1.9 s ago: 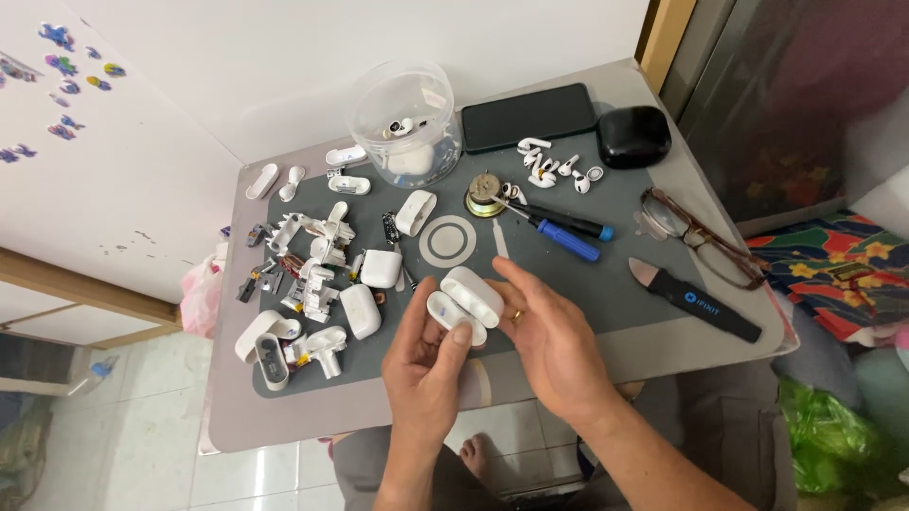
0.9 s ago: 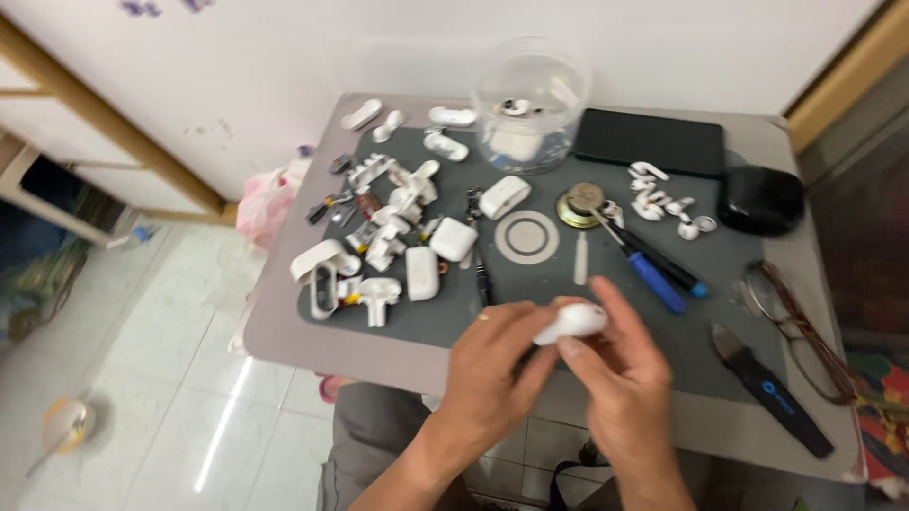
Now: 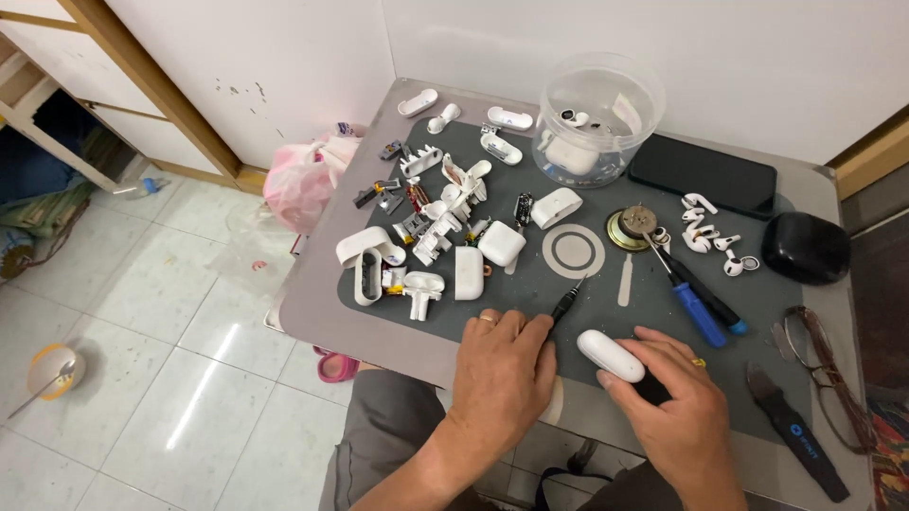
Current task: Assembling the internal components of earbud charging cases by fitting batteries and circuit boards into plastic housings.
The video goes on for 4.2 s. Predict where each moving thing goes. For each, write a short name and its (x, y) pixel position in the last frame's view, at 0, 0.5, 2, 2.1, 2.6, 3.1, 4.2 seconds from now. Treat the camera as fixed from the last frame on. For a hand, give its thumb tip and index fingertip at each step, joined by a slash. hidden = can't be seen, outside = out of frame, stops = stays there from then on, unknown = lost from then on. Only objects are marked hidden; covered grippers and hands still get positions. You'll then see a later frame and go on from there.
white earbud cradle insert: (422, 291) (422, 291) (422, 291) (422, 291) (428, 292) (467, 315) (563, 319)
flat white plastic bracket: (430, 243) (430, 243) (430, 243) (430, 243) (430, 243) (430, 243) (436, 216)
black precision screwdriver: (564, 304) (564, 304) (564, 304) (564, 304) (564, 304) (576, 302) (673, 317)
left hand: (546, 340)/(547, 322) (607, 337)/(618, 308) (550, 343)/(546, 332) (549, 344)/(545, 333) (438, 318)/(414, 291) (462, 341)/(456, 308) (427, 240)/(424, 206)
right hand: (606, 379)/(612, 348) (610, 365)/(623, 322) unknown

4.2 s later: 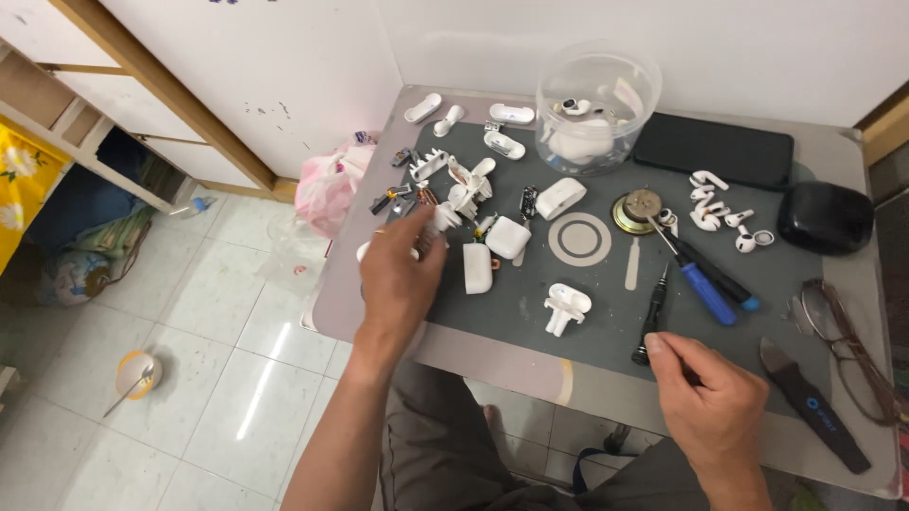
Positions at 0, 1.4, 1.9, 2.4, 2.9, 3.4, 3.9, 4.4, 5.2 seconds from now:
flat white plastic bracket: (445, 217) (642, 320) (666, 340) (665, 340) stops
battery module with yellow tape: (414, 277) (414, 277) (414, 277) (414, 277) (414, 277) (414, 277) (419, 280) (498, 315) (574, 330)
hollow off-white case shell: (390, 275) (390, 275) (390, 275) (381, 276) (425, 287) (395, 319) (392, 291) stops
ribbed white plastic inner frame: hidden (456, 212) (454, 234) stops
left hand: (438, 241)/(433, 210) (434, 210)/(428, 207) (380, 299)/(354, 270) (370, 292)/(366, 276) (413, 311)/(405, 291) (371, 307)/(375, 290) (431, 285)/(413, 267) (505, 350)/(518, 334) (454, 291)/(424, 258)
right hand: (655, 342)/(656, 340) (658, 328)/(654, 301) (686, 339)/(685, 321) (683, 338)/(679, 320) (678, 339)/(671, 322) stops

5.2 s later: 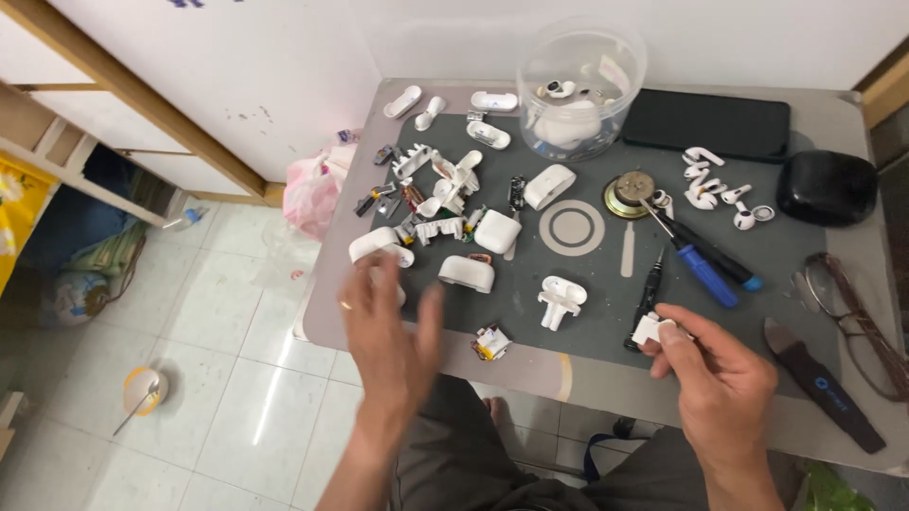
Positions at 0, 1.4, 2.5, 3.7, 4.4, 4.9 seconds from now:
flat white plastic bracket: (653, 329) (668, 315) (610, 346) stops
black precision screwdriver: (648, 295) (648, 295) (648, 295) (634, 275) (627, 281) (613, 299)
left hand: (439, 290)/(406, 258) (528, 335)/(520, 304) (520, 342)/(520, 332) stops
right hand: (669, 329)/(663, 307) (671, 331)/(680, 306) (717, 345)/(707, 401) (642, 325)/(651, 302) (650, 313)/(656, 295) (641, 317)/(652, 296)

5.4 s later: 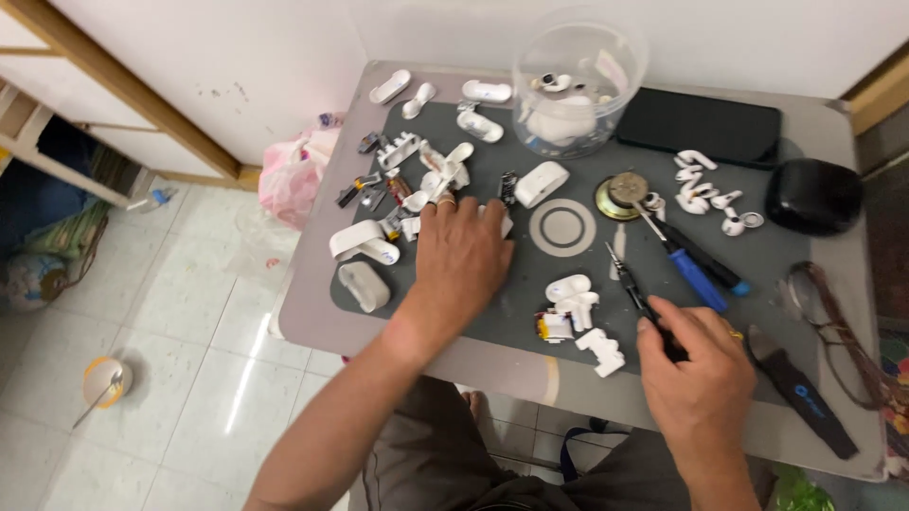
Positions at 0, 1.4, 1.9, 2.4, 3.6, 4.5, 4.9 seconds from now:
white earbud cradle insert: (572, 298) (572, 298) (572, 298) (572, 298) (575, 302) (636, 291) (580, 336)
square white closed charging case: (498, 220) (590, 255) (685, 334) (632, 266) (610, 266) stops
black precision screwdriver: (638, 298) (670, 294) stops
left hand: (507, 240)/(492, 226) (587, 233)/(592, 252) (642, 370)/(650, 334) (541, 320)/(540, 295) (553, 321)/(554, 299) (532, 319)/(527, 290) (555, 354)/(546, 309)
right hand: (653, 319)/(652, 300) (630, 327)/(680, 294) (647, 331)/(695, 285) (623, 295)/(649, 238) (595, 335)/(602, 306) (636, 311)/(645, 284) (597, 359)/(609, 333)

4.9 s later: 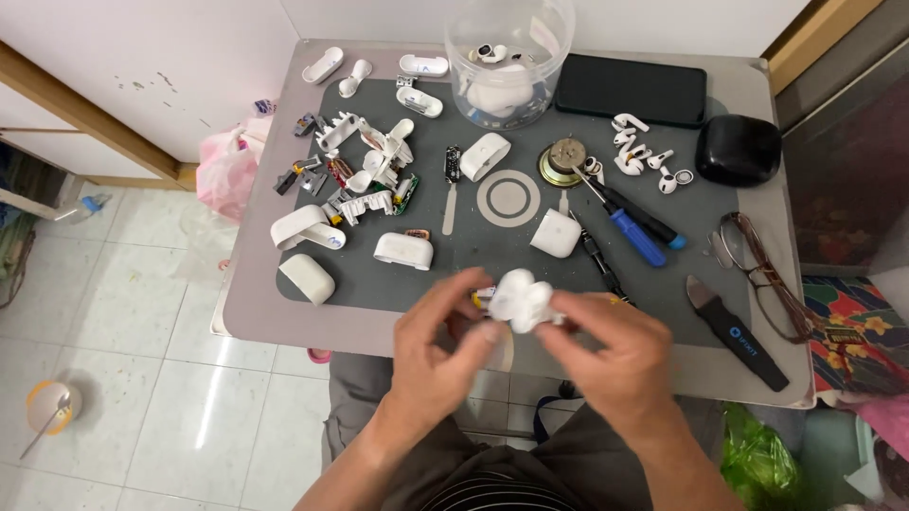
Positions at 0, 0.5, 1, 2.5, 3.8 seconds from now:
white earbud cradle insert: (521, 299) (511, 248) (502, 244) stops
flat white plastic bracket: (547, 314) (547, 314) (545, 311) (574, 290) (574, 285)
battery module with yellow tape: (483, 299) (490, 299) (496, 299) (535, 281) (539, 274)
left hand: (497, 319)/(486, 276) (506, 255)/(503, 232) (503, 330)/(487, 282) (539, 299)/(526, 259) (535, 291)/(528, 254)
right hand: (541, 321)/(548, 294) (548, 327)/(564, 296) (558, 319)/(563, 307) (588, 289)/(580, 256) (569, 301)/(588, 258)

